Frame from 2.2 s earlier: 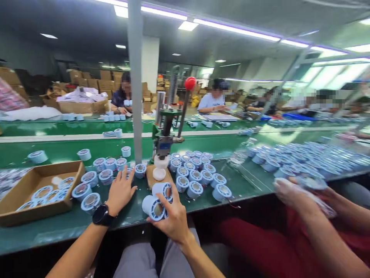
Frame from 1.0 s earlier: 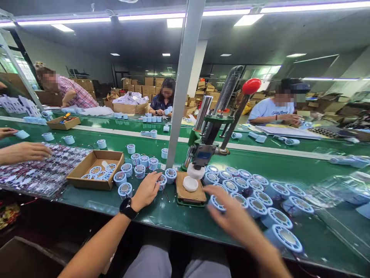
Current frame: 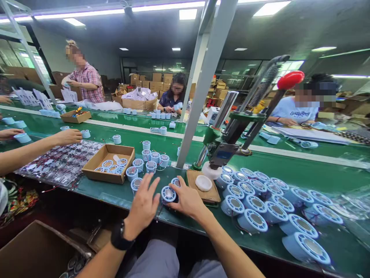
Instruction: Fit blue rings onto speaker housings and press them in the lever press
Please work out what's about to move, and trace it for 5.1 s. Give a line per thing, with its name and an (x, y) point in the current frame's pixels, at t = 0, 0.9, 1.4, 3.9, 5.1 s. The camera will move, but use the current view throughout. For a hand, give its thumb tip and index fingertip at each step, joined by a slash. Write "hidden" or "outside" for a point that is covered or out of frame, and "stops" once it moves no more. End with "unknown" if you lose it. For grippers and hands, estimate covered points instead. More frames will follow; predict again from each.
light blue speaker housing: (168, 195) (367, 249) (334, 220) hidden hidden
left hand: (157, 192)/(160, 178) (152, 173)/(150, 164) (151, 174)/(150, 164) (164, 170)/(161, 163) (169, 200)/(170, 190)
right hand: (168, 203)/(169, 185) (353, 242)/outside (321, 213)/(361, 211) unknown

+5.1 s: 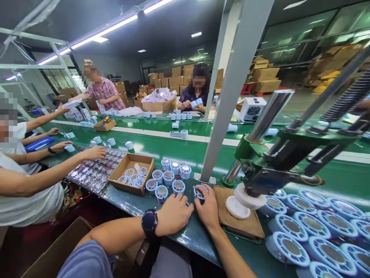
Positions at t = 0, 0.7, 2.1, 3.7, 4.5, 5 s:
light blue speaker housing: (200, 193) (207, 227) (217, 238) (243, 205) (251, 210) hidden
blue slotted plastic ring: hidden (133, 167) (229, 231) hidden (261, 211) hidden
left hand: (191, 224)/(192, 211) (135, 168)/(133, 167) (215, 244)/(218, 213) (214, 217)/(223, 203) (166, 172)/(168, 171) unknown
right hand: (197, 197)/(194, 188) (202, 234)/(199, 229) (215, 246)/(224, 219) unknown

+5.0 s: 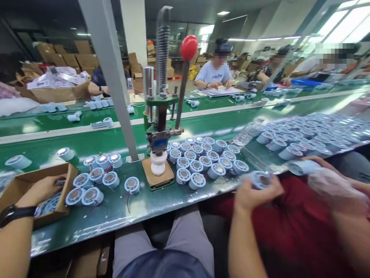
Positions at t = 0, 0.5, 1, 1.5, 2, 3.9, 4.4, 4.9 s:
light blue speaker housing: (260, 181) (226, 163) (226, 163) (226, 163) (226, 163) hidden hidden hidden
light blue speaker housing: (132, 185) (132, 185) (138, 195) (141, 202) (143, 201) (158, 168) (160, 164) (147, 172)
blue slotted plastic ring: (262, 178) (226, 162) (226, 162) (226, 162) (226, 162) hidden hidden hidden
blue slotted plastic ring: hidden (117, 211) (123, 208) (139, 199) (142, 198) hidden (160, 162) (151, 170)
right hand: (244, 178)/(266, 173) (220, 169)/(221, 161) (135, 201)/(129, 193) (144, 207)/(142, 189) (145, 206)/(145, 183) unknown

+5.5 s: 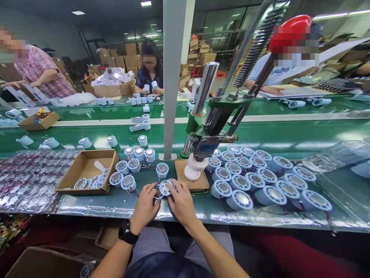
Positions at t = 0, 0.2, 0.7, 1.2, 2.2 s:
light blue speaker housing: (166, 188) (193, 199) (309, 220) (310, 207) (310, 207)
light blue speaker housing: (162, 171) (162, 171) (162, 171) (162, 171) (181, 202)
blue slotted plastic ring: (165, 187) (198, 198) (315, 220) (316, 206) (316, 206)
left hand: (158, 198)/(159, 198) (158, 198)/(160, 192) (161, 198)/(161, 189) (160, 200)/(161, 186) (159, 200)/(158, 184)
right hand: (172, 195)/(165, 185) (190, 203)/(198, 189) (305, 216)/(319, 209) (302, 211)/(350, 215) (176, 207)/(181, 190)

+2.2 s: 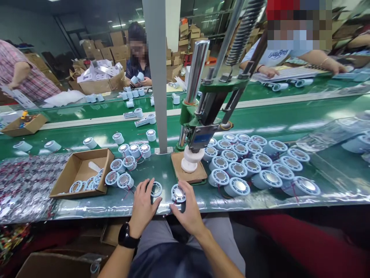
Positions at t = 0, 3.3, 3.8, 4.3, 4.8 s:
light blue speaker housing: (179, 195) (193, 160) outside (302, 188) (302, 188)
light blue speaker housing: hidden (167, 169) (167, 169) (167, 169) (164, 186)
blue slotted plastic ring: (155, 189) (194, 158) outside (306, 186) (306, 186)
blue slotted plastic ring: hidden (98, 175) (145, 195) (146, 189) (148, 192)
left hand: (157, 195)/(155, 180) (101, 171)/(95, 174) (144, 192)/(144, 188) (147, 196)/(150, 181) (150, 196)/(144, 179)
right hand: (174, 200)/(178, 183) (189, 161)/(202, 150) (345, 187)/outside unknown

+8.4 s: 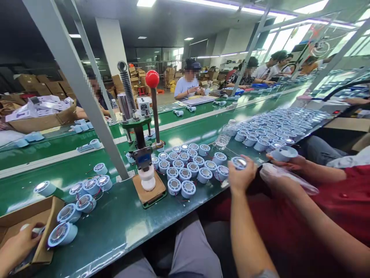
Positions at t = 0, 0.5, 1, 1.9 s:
light blue speaker housing: hidden hidden (170, 136) (137, 221)
blue slotted plastic ring: hidden hidden (120, 229) (128, 221)
right hand: (225, 164)/(236, 158) (188, 145)/(188, 138) (170, 137)/(168, 136) (137, 228)/(133, 210)

